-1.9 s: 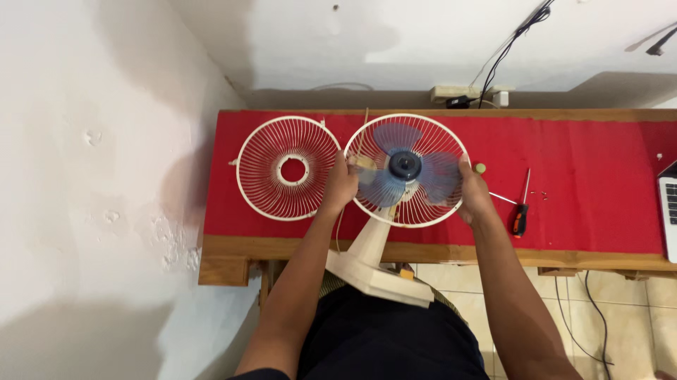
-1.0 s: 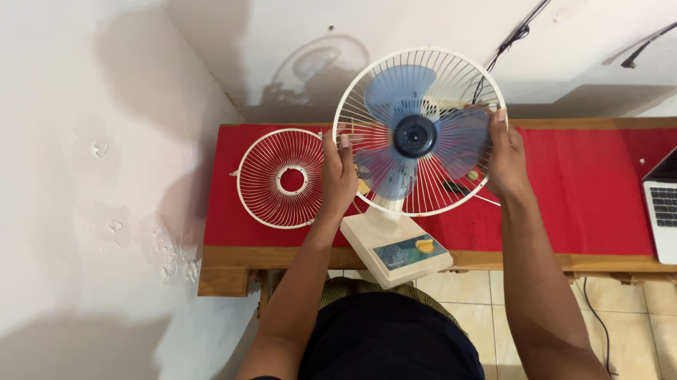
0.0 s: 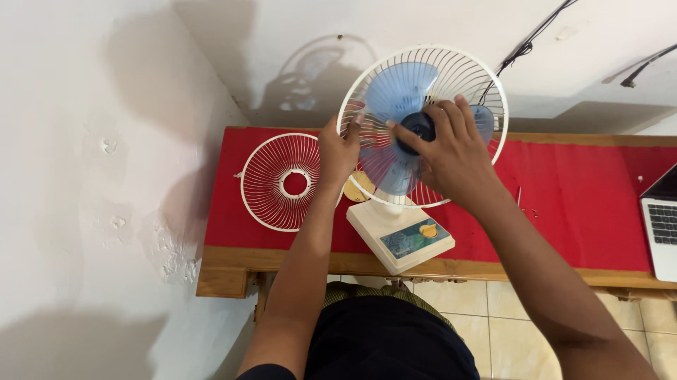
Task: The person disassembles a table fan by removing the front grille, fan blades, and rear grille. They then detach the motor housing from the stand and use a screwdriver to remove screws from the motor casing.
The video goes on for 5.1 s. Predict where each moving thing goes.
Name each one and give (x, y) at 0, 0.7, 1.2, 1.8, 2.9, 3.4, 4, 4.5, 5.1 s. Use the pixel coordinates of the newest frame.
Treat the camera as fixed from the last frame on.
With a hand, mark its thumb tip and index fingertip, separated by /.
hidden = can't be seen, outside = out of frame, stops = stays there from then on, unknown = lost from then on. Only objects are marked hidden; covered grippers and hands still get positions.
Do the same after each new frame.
blue three-blade fan propeller: (417, 132) (436, 138) (484, 142) (502, 185) (491, 181) stops
white rear fan grille: (422, 127) (436, 130) (423, 128) (407, 133) (411, 141) (405, 142) (407, 143) (398, 145) (401, 130)
left hand: (360, 115)/(361, 106) (373, 111)/(379, 101) (361, 116)/(364, 110) (345, 126)/(349, 116) (347, 130)/(353, 120) (377, 194)/(370, 171) (401, 185)/(391, 165) (403, 178)/(395, 167) (403, 163)/(405, 165)
right hand: (426, 167)/(391, 127) (438, 168)/(432, 111) (471, 171)/(499, 103) (483, 186)/(517, 177) (455, 173)/(465, 157) (428, 176)/(437, 165) (429, 185)/(434, 174) (438, 207)/(471, 198) (413, 174)/(417, 175)

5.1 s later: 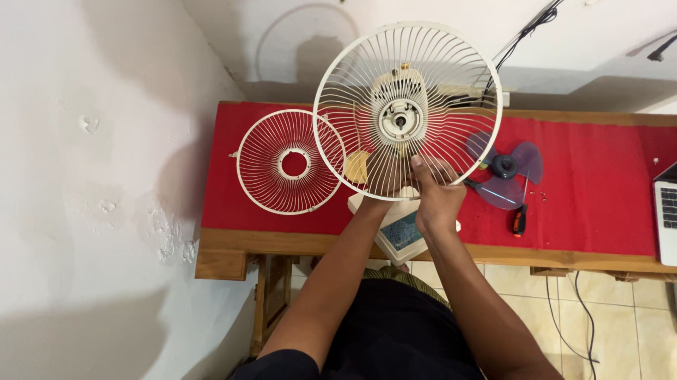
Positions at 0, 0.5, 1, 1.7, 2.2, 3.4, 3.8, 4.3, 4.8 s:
cream table fan body (motor and stand): (399, 174) (403, 176) (406, 179) (407, 187) (408, 193) (412, 189) (411, 187) (414, 193) (408, 182)
white rear fan grille: (406, 113) (417, 114) (425, 125) (432, 137) (435, 149) (441, 161) (445, 166) (443, 181) (430, 149)
left hand: (406, 148)/(408, 150) (413, 151)/(413, 151) (426, 159)/(413, 143) (346, 173)/(341, 140) (395, 93)/(386, 77) (429, 101)/(447, 93) (443, 128)/(459, 101) (437, 111)/(446, 100) (411, 83)/(422, 81)
right hand: (417, 161)/(422, 162) (422, 165)/(424, 168) (474, 141)/(553, 118) (436, 82)/(433, 68) (437, 87)/(434, 74) (447, 102)/(440, 92) (440, 142)/(474, 92) (412, 195)/(447, 161) (420, 166)/(429, 146)

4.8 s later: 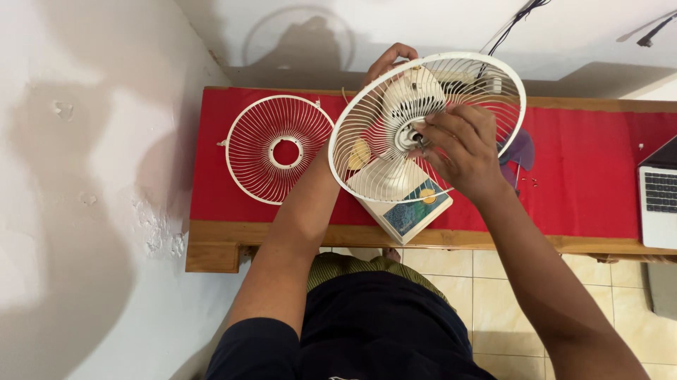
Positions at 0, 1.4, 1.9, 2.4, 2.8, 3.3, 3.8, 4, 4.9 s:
white rear fan grille: (424, 129) (440, 134) (492, 167) (539, 198) (602, 207) (585, 207) (588, 199) stops
left hand: (404, 64)/(416, 63) (420, 99)/(422, 70) (409, 103)/(404, 69) (405, 103)/(400, 72) (402, 105)/(398, 75) (385, 97)/(391, 71) (390, 97)/(398, 72) (390, 103)/(394, 75) (399, 158)/(382, 125)
right hand: (414, 150)/(423, 129) (423, 133)/(427, 126) (471, 151)/(495, 120) (579, 199)/(531, 179) (572, 193)/(575, 210) (545, 182)/(580, 209) (420, 192)/(436, 151) (378, 171)/(385, 151) (388, 179)/(385, 159)

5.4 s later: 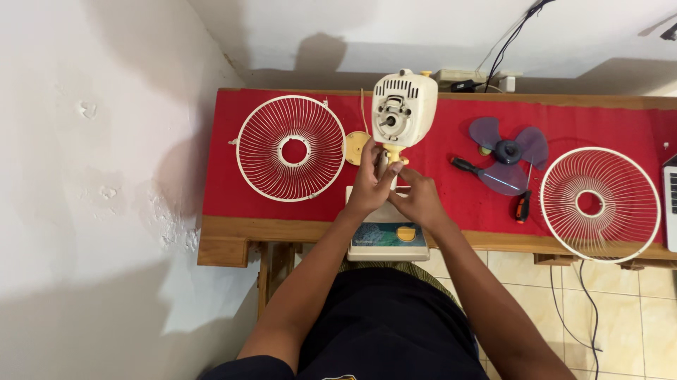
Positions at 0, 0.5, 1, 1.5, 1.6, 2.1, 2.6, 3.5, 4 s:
cream table fan body (motor and stand): (392, 171) (392, 181) (394, 186) (407, 188) (407, 187) (395, 187) (398, 186) stops
left hand: (398, 163)/(380, 133) (393, 175)/(383, 145) (404, 184)/(386, 150) (418, 190)/(406, 146) (418, 187)/(408, 144) (413, 181)/(402, 153) (413, 182)/(401, 151) (421, 178)/(404, 148) (420, 178)/(401, 147)
right hand: (388, 187)/(390, 169) (416, 169)/(407, 187) (410, 171)/(402, 180) (428, 179)/(411, 155) (429, 175)/(412, 156) (419, 171)/(405, 158) (419, 170)/(404, 157) (423, 177)/(410, 151) (422, 176)/(409, 153)

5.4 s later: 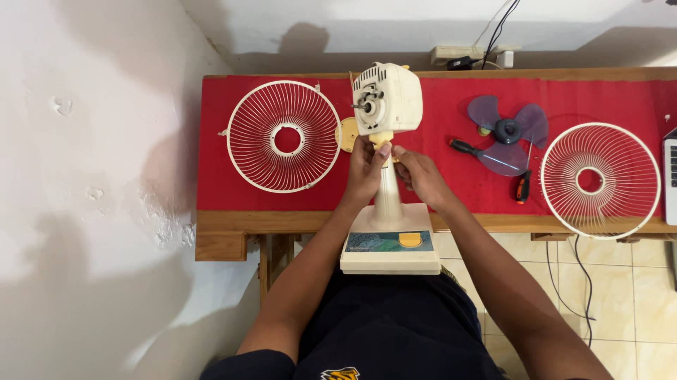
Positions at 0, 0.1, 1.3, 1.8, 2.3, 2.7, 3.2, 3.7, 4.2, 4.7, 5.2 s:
cream table fan body (motor and stand): (388, 174) (389, 175) (384, 181) (385, 180) (383, 182) (384, 181) (385, 179) (386, 185) stops
small yellow tilt knob: (397, 158) (397, 160) (393, 169) (393, 169) (394, 171) (396, 171) (397, 169) (400, 169) stops
left hand: (386, 147)/(381, 139) (388, 150)/(382, 140) (380, 127)/(380, 127) (382, 129)/(381, 129) (381, 130)/(380, 128) (382, 128)/(381, 126) (384, 128)/(383, 127) (364, 151)/(378, 126) (357, 147)/(382, 133) (357, 147)/(388, 137) (364, 146)/(384, 134)
right hand: (403, 150)/(406, 173) (401, 152)/(407, 172) (400, 158)/(390, 162) (394, 165)/(391, 171) (399, 172)/(396, 162) (397, 176)/(397, 162) (399, 170)/(398, 162) (398, 173)/(396, 163) (399, 176)/(399, 169) (400, 175)/(401, 171) (389, 168)/(397, 158)

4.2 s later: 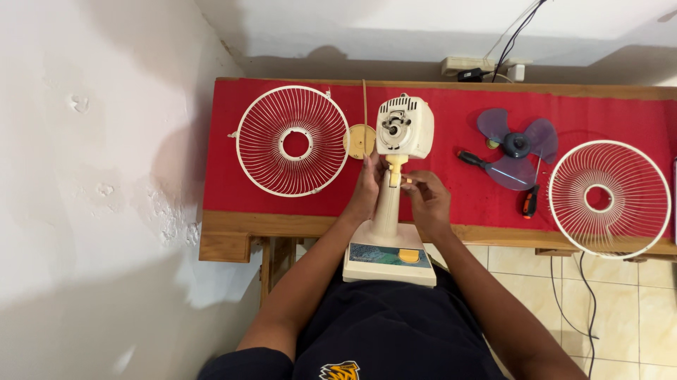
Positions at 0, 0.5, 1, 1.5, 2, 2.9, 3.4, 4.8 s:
left hand: (365, 155)/(390, 142) (364, 155)/(396, 146) (371, 154)/(392, 143) (373, 158)/(377, 147) (329, 159)/(371, 138) (327, 156)/(370, 141) (381, 158)/(381, 148) (370, 160)/(381, 156)
right hand: (405, 185)/(405, 178) (406, 184)/(407, 180) (395, 177)/(404, 167) (397, 173)/(404, 167) (403, 166)/(402, 164) (411, 174)/(404, 173) (409, 173)/(402, 173) (415, 168)/(406, 171)

